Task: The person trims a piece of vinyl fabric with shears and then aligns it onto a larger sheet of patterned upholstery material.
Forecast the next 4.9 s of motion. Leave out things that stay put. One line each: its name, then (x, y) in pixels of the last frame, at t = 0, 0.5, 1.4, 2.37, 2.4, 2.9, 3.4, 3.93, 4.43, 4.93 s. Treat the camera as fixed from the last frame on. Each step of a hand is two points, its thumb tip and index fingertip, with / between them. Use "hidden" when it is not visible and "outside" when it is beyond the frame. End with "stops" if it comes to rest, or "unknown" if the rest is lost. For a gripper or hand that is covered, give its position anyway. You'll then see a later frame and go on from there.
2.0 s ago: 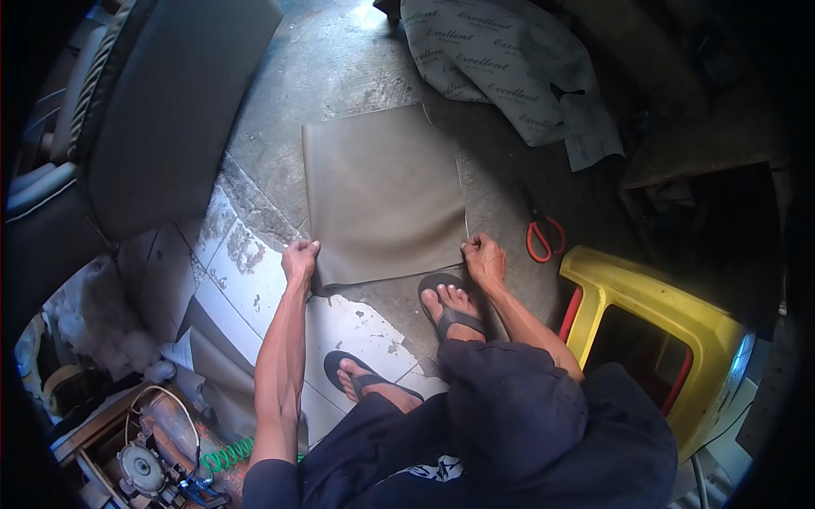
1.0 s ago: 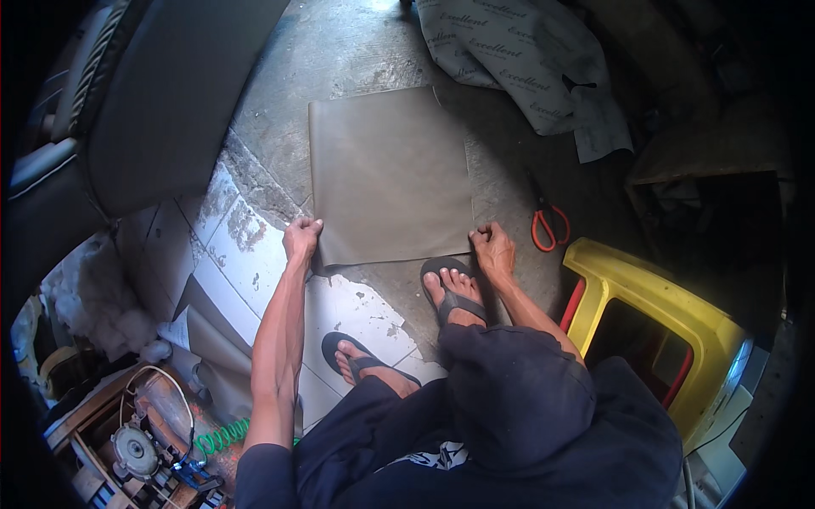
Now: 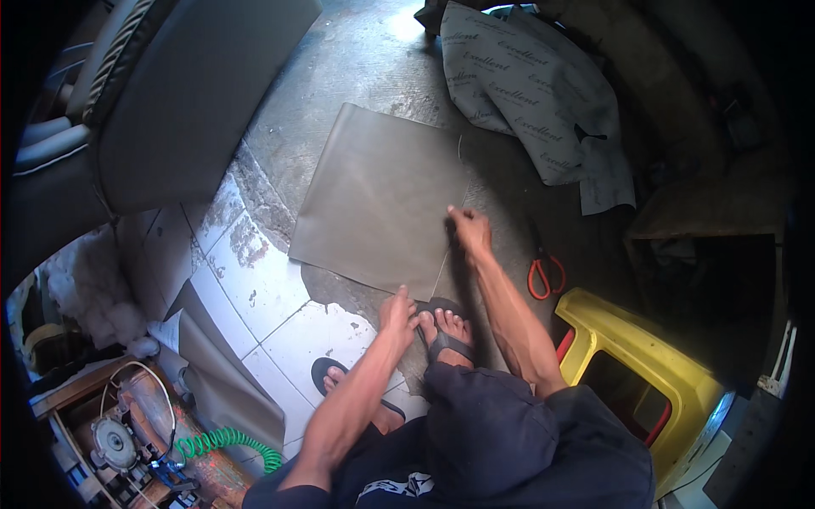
folded grey-brown vinyl piece: (382, 199) (390, 201) (391, 188) (260, 117) (260, 107) (349, 195) (363, 213) stops
left hand: (402, 286)/(406, 292) (396, 275)/(398, 279) (378, 258)/(377, 263) (320, 196)/(275, 178) (300, 197)/(259, 173) (334, 271)/(344, 246) (421, 277)/(426, 252) (383, 256)/(387, 237) (383, 278)/(383, 252) (385, 287)/(383, 268)
right hand: (450, 209)/(458, 213) (471, 207)/(469, 213) (476, 197)/(474, 204) (217, 84)/(228, 77) (217, 54)/(227, 50) (441, 220)/(452, 216) (478, 261)/(484, 254) (452, 264)/(446, 243) (443, 269)/(435, 245) (439, 247)/(440, 230)

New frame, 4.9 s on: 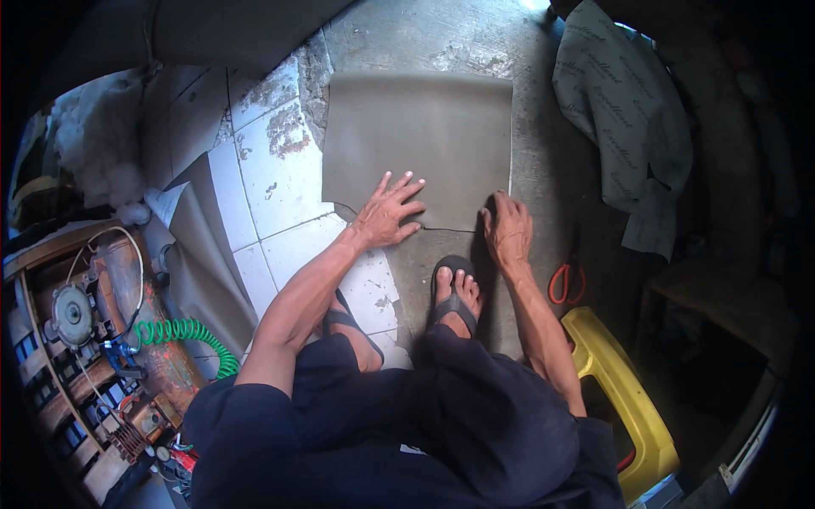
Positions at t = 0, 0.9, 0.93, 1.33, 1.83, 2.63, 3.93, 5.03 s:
folded grey-brown vinyl piece: (418, 148) (423, 139) (427, 138) (434, 135) (432, 136) (431, 135) (445, 130) (445, 130)
orange-handled shears: (569, 268) (569, 268) (569, 268) (569, 268) (569, 268) (569, 268) (569, 268) (492, 247)
left hand: (417, 227)/(422, 208) (440, 217)/(447, 191) (445, 214)/(452, 189) (371, 160)/(353, 150) (353, 149)/(344, 147) (352, 147)/(344, 147) (419, 209)/(421, 199) (464, 216)/(467, 205)
right hand: (487, 211)/(495, 195) (509, 174)/(523, 167) (514, 171)/(528, 166) (516, 171)/(533, 167) (513, 171)/(532, 168) (514, 177)/(526, 173) (566, 252)/(582, 246) (489, 251)/(487, 266)

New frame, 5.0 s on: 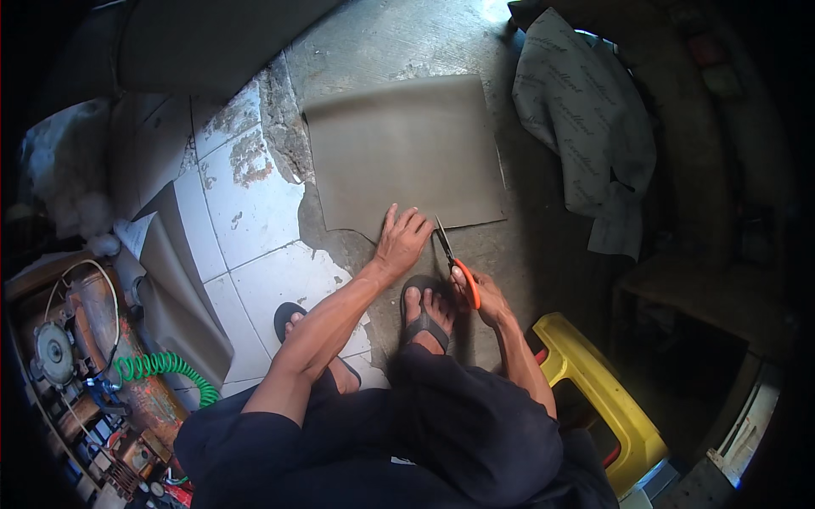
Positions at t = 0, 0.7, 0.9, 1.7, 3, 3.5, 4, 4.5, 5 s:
orange-handled shears: (457, 266) (459, 261) (461, 259) (460, 256) (446, 259) (449, 263) (474, 287) stops
left hand: (429, 235)/(431, 224) (424, 229)/(427, 222) (423, 230)/(429, 223) (420, 232)/(430, 224) (442, 237)/(443, 228) (440, 235)/(442, 226) (389, 247)/(394, 237) (463, 256)/(468, 248) (463, 257)/(468, 250)
right hand: (456, 269)/(455, 283) (455, 261)/(458, 277) (456, 259)/(460, 275) (457, 258)/(460, 269) (443, 257)/(438, 279) (452, 260)/(439, 278) (470, 285)/(466, 301) (466, 293)/(459, 304) (469, 285)/(465, 306)

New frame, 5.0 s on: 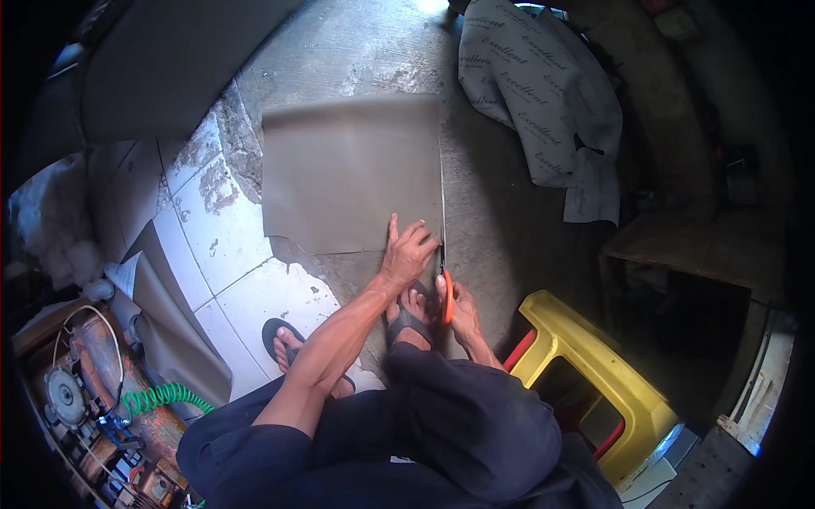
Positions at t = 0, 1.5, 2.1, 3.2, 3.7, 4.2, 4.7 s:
folded grey-brown vinyl piece: (354, 172) (374, 173) stops
orange-handled shears: (444, 280) (437, 260) (434, 249) (434, 229) (432, 233) (432, 238) (432, 227)
left hand: (432, 249)/(436, 242) (423, 239)/(428, 226) (411, 232)/(413, 226) (403, 227)/(400, 224) stops
right hand: (440, 276)/(442, 297) (427, 262)/(439, 281) (424, 248)/(435, 270) (427, 226)/(436, 250) (424, 234)/(435, 255) (421, 237)/(432, 259) (423, 224)/(434, 250)

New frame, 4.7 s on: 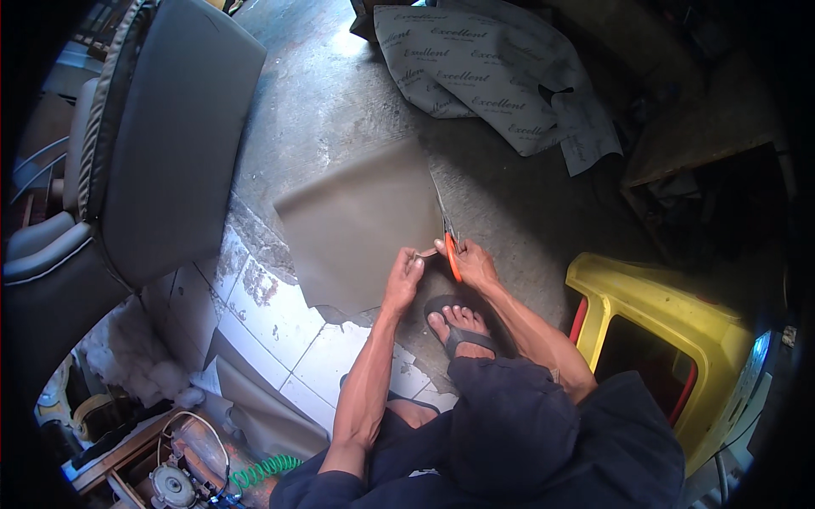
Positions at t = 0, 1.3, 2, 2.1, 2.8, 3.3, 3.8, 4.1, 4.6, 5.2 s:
folded grey-brown vinyl piece: (360, 225) (359, 225) (354, 225) (354, 225) (352, 229) (354, 231) (358, 233) (372, 245) (369, 246) (365, 247)
orange-handled shears: (450, 242) (442, 224) (437, 212) (439, 213) (432, 199) (433, 194) (436, 191) (429, 208) (415, 219) (406, 215)
left hand: (422, 259)/(421, 258) (402, 265)/(400, 259) (381, 267)/(381, 258) (379, 267)/(380, 258) (375, 275)/(377, 267) (376, 282)/(378, 274) (393, 289)/(395, 283) (379, 196)/(371, 174) (380, 175)/(378, 178) (372, 183)/(372, 186)
right hand: (438, 244)/(463, 261) (431, 224)/(452, 245) (426, 211)/(446, 232) (427, 211)/(448, 232) (422, 194)/(442, 219) (422, 188)/(440, 214) (424, 188)/(443, 208) (416, 219)/(439, 221) (403, 241)/(427, 226) (394, 241)/(418, 216)

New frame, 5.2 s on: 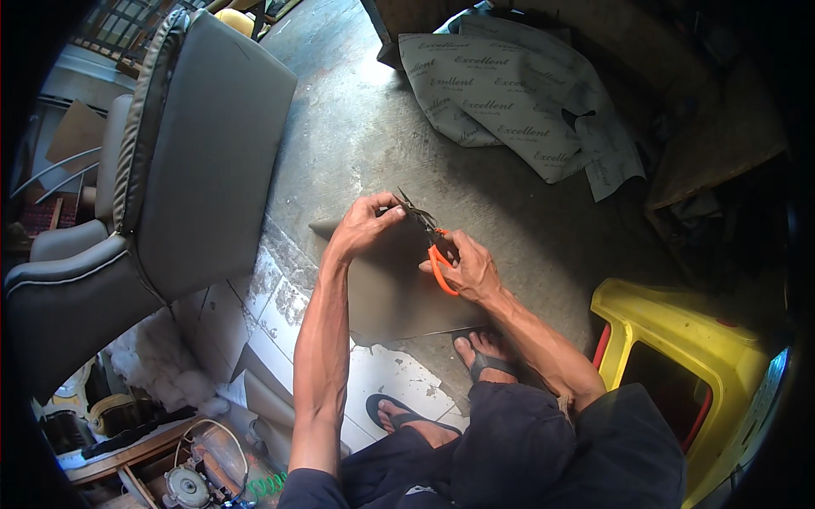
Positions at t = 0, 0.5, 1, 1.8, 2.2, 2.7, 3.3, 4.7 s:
folded grey-brown vinyl piece: (396, 272) (396, 272) (398, 276) (398, 238) (398, 238) (390, 242) (398, 256) (398, 256)
orange-handled shears: (436, 246) (437, 247) (451, 243) (512, 230) (512, 233) (512, 233) (515, 253) (512, 296)
left hand: (404, 213)/(403, 215) (404, 212)/(404, 217) (402, 221)/(401, 224) (377, 216)/(369, 197) (420, 316)/(415, 289) (471, 281)/(464, 257) (481, 272)/(480, 254) (478, 302)/(486, 277)
right hand: (424, 270)/(447, 245) (424, 270)/(448, 253) (449, 270)/(471, 245) (502, 264)/(511, 246) (483, 255)/(493, 243) (477, 250)/(486, 245) (526, 265)/(534, 250) (507, 301)/(519, 310)

